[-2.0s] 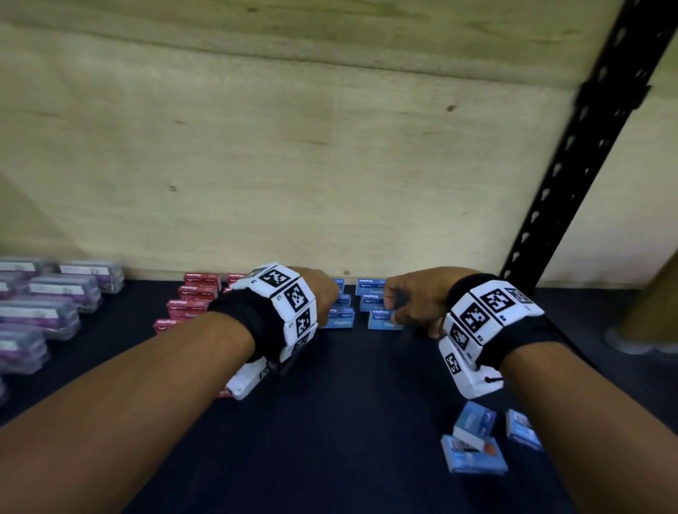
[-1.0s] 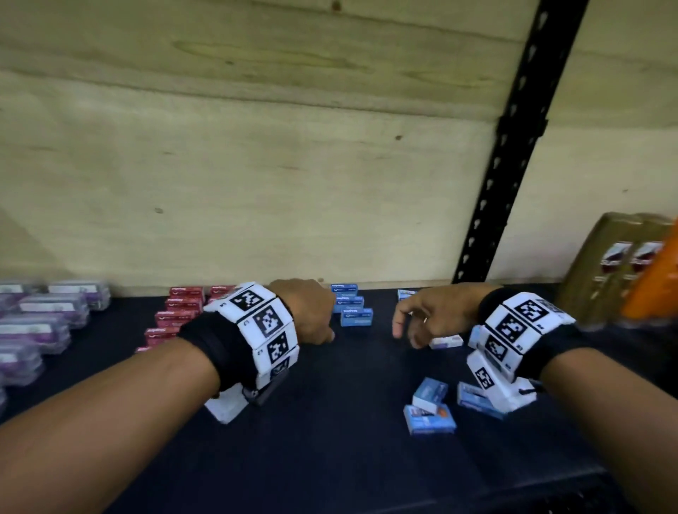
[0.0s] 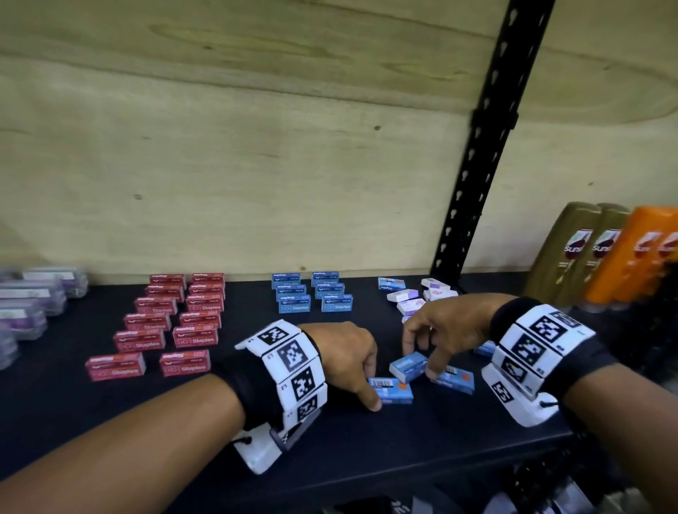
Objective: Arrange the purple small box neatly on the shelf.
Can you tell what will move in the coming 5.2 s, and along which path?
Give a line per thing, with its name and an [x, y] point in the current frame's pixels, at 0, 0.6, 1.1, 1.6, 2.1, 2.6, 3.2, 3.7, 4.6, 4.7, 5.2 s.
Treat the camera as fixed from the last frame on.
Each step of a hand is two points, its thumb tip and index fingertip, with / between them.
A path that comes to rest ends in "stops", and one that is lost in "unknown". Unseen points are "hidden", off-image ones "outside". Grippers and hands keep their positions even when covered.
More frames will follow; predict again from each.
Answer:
small blue staples box: [390, 391] [308, 349] [317, 348] [304, 322] [292, 329] [297, 321] stops
small blue staples box: [409, 367] [375, 326] [369, 331] [352, 326] [342, 322] stops
small blue staples box: [391, 284] [391, 284] [391, 284] [391, 284] [391, 284] [391, 284] [391, 284] [386, 284] [448, 303] [463, 308] [480, 322]
left hand: [383, 405]/[369, 380] [304, 341]/[294, 348] [322, 360]/[328, 336] [310, 318]/[319, 306] [283, 330]/[282, 319] [288, 322]/[289, 311] [299, 328]/[290, 305] [305, 334]/[293, 306] [360, 334]/[352, 312] [397, 359]/[391, 338] [439, 385]/[441, 365]
right hand: [428, 379]/[407, 359] [379, 323]/[348, 327] [370, 332]/[360, 321] [363, 329]/[364, 321] [354, 324]/[353, 313] [351, 320]/[351, 308] [391, 276]/[393, 270] [394, 291]/[388, 281] [449, 291]/[461, 308] [468, 302]/[476, 318] [481, 325]/[492, 323]

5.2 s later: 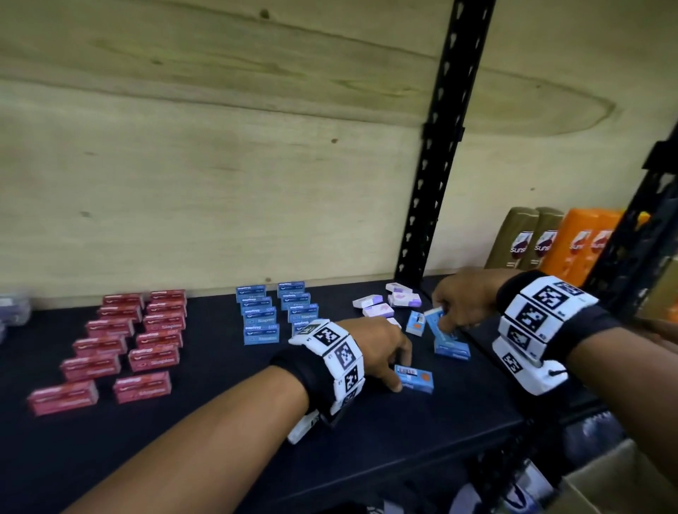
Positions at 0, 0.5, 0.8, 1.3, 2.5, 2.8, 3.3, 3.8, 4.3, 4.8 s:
small blue staples box: [413, 378] [314, 361] [267, 358] [268, 356] [258, 352] [263, 349] [264, 349] stops
small blue staples box: [438, 323] [373, 341] [329, 348] [326, 348] [310, 346] stops
left hand: [402, 386]/[403, 367] [305, 352]/[301, 352] [258, 350]/[253, 354] [274, 355]/[297, 339] [251, 352]/[237, 351] [259, 349]/[246, 345] [258, 348]/[246, 344] [264, 352]/[253, 329] [328, 359]/[321, 352] [406, 333]/[410, 318]
right hand: [439, 326]/[449, 323] [376, 343]/[378, 338] [332, 350]/[334, 345] [339, 354]/[338, 342] [326, 346]/[326, 338] [325, 343]/[323, 334] [323, 344]/[323, 336] [334, 337]/[332, 314] [442, 342]/[448, 333] [455, 358]/[458, 345]

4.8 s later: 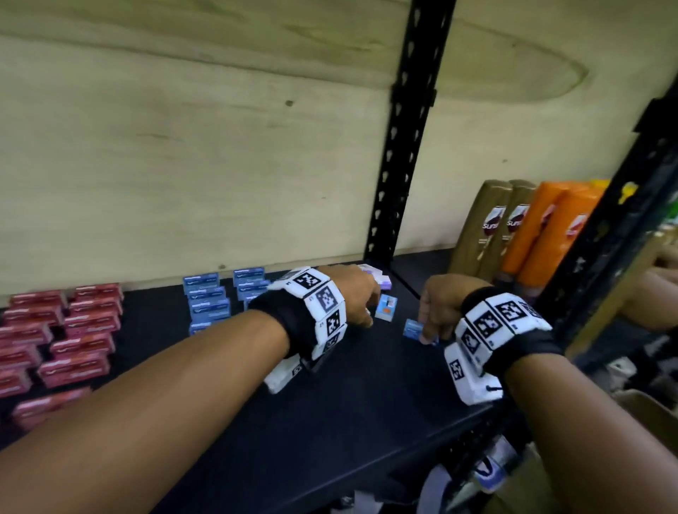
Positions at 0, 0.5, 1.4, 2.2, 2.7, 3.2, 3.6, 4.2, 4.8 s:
small blue staples box: [417, 331] [415, 330] [404, 331] [275, 368] [289, 363] [284, 362] [283, 361] [274, 354] [274, 354]
small blue staples box: [386, 307] [388, 309] [306, 321] [209, 379] [221, 372] [225, 373] [229, 371] [216, 364] [216, 364]
left hand: [375, 321]/[379, 303] [389, 322]/[391, 293] [309, 339]/[322, 327] [191, 397]/[213, 366] [206, 389]/[204, 363] [203, 388]/[196, 372] [208, 384]/[203, 368] [216, 376]/[202, 357] [311, 278]/[311, 272]
right hand: [426, 344]/[429, 329] [419, 342]/[429, 321] [413, 348]/[414, 333] [274, 385]/[272, 373] [286, 378]/[284, 361] [283, 373]/[283, 362] [283, 370]/[283, 360] [295, 370]/[292, 343] [379, 268]/[385, 269]

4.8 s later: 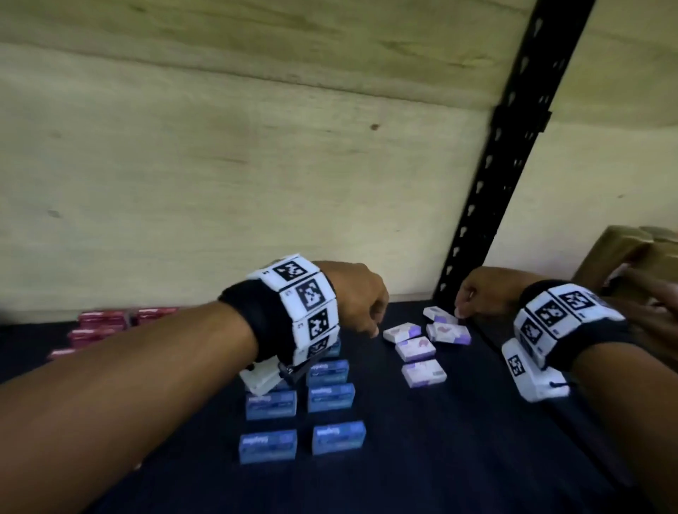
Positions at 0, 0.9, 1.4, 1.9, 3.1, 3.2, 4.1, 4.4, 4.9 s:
small purple and white box: [402, 333] [394, 318] [383, 311] [390, 305] [385, 305] [385, 305] hidden hidden [397, 301]
small purple and white box: [440, 315] [444, 305] [439, 304] [424, 302] stops
small purple and white box: [415, 349] [415, 349] [415, 349] [415, 349] [415, 349] [415, 349] [417, 348] [416, 349] [387, 339]
left hand: [382, 329]/[381, 319] [387, 332]/[396, 313] [380, 329]/[386, 306] [384, 299]/[383, 289] [376, 307]/[363, 298] [376, 308]/[364, 297] [418, 350]/[394, 335] [408, 349]/[401, 332] [377, 335]/[373, 318]
right hand: [455, 317]/[463, 318] [434, 312]/[433, 310] [436, 306]/[435, 305] [431, 308]/[427, 301] [423, 308]/[420, 299] [423, 308]/[421, 299] [449, 345]/[442, 326] [451, 328]/[455, 322] [447, 311]/[443, 302]

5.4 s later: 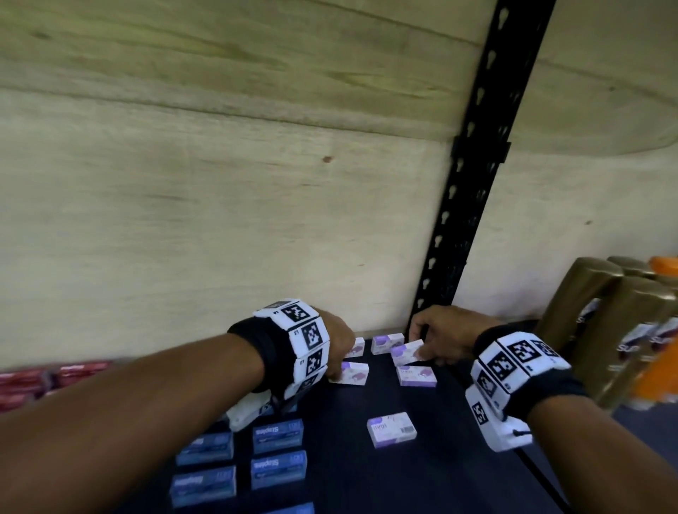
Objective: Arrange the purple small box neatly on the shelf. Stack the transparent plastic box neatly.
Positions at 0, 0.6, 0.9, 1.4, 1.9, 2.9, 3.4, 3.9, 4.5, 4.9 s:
small purple and white box: [351, 373] [361, 368] [361, 366] [361, 366] [361, 365] [362, 363] [362, 363] [362, 363] [362, 363] hidden
small purple and white box: [408, 352] [393, 360] [396, 359] [398, 358] [397, 357] [397, 357] [397, 357] [397, 357] [397, 357] hidden
small purple and white box: [392, 429] [392, 429] [392, 429] [392, 429] [392, 429] [365, 400] [362, 387] [361, 387] [358, 392] hidden
left hand: [339, 372]/[324, 359] [351, 367]/[336, 356] [351, 366]/[338, 358] [347, 369]/[340, 357] [373, 399]/[350, 384] [355, 384]/[337, 385] [349, 373]/[331, 376] [348, 370]/[328, 368] [241, 359]/[229, 354] outside
right hand: [417, 355]/[414, 348] [404, 361]/[401, 350] [406, 359]/[404, 350] [407, 359]/[408, 343] [422, 384]/[422, 369] [428, 397]/[425, 380] [418, 381]/[415, 366] [416, 381]/[415, 363] [353, 358]/[365, 340] [145, 389]/[165, 363]

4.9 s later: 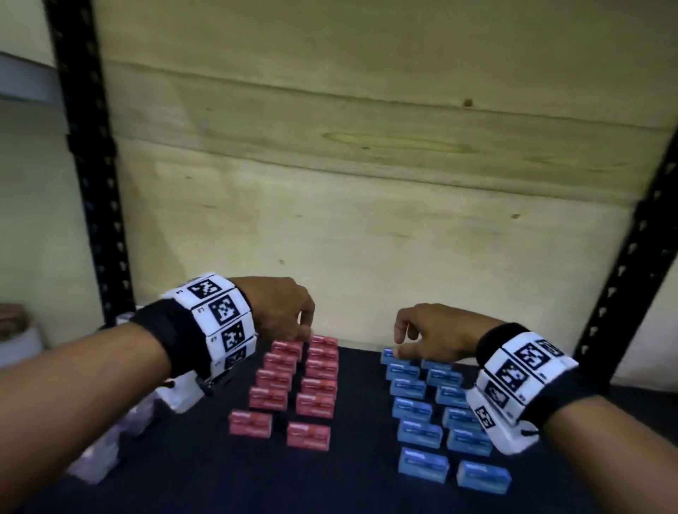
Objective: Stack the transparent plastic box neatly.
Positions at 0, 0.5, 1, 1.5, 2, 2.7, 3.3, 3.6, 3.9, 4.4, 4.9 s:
transparent plastic box with purple label: hidden outside outside outside [36, 469] [49, 460] [49, 460] [49, 460] [49, 460] [55, 459] [65, 456]
transparent plastic box with purple label: [93, 461] [93, 461] [88, 448] [87, 451] [124, 463] [124, 466] [124, 466] [124, 466] [124, 466] [121, 467] [128, 463]
transparent plastic box with purple label: hidden [34, 404] [34, 404] [34, 404] [33, 405] [33, 407] [59, 406] [72, 417] [77, 425] [75, 424] [82, 422]
transparent plastic box with purple label: hidden [114, 402] [114, 402] [114, 402] [114, 402] [123, 402] [132, 410] [147, 419] [156, 425] [155, 425] [150, 423]
left hand: [314, 333]/[305, 332] [93, 354]/[92, 353] [5, 411]/[14, 404] [17, 419]/[25, 412] [58, 435]/[60, 431] [34, 381]/[44, 372] [62, 384]/[67, 380] [73, 402]/[78, 398] [77, 413]/[82, 408] [7, 490]/[98, 391] [31, 475]/[100, 401]
right hand: [390, 354]/[396, 341] [181, 379]/[196, 362] [62, 436]/[86, 415] [60, 444]/[85, 431] [101, 456]/[123, 441] [108, 405]/[123, 394] [116, 418]/[119, 398] [130, 431]/[132, 412] [138, 440]/[140, 420] [95, 495]/[136, 413] [94, 498]/[136, 414]

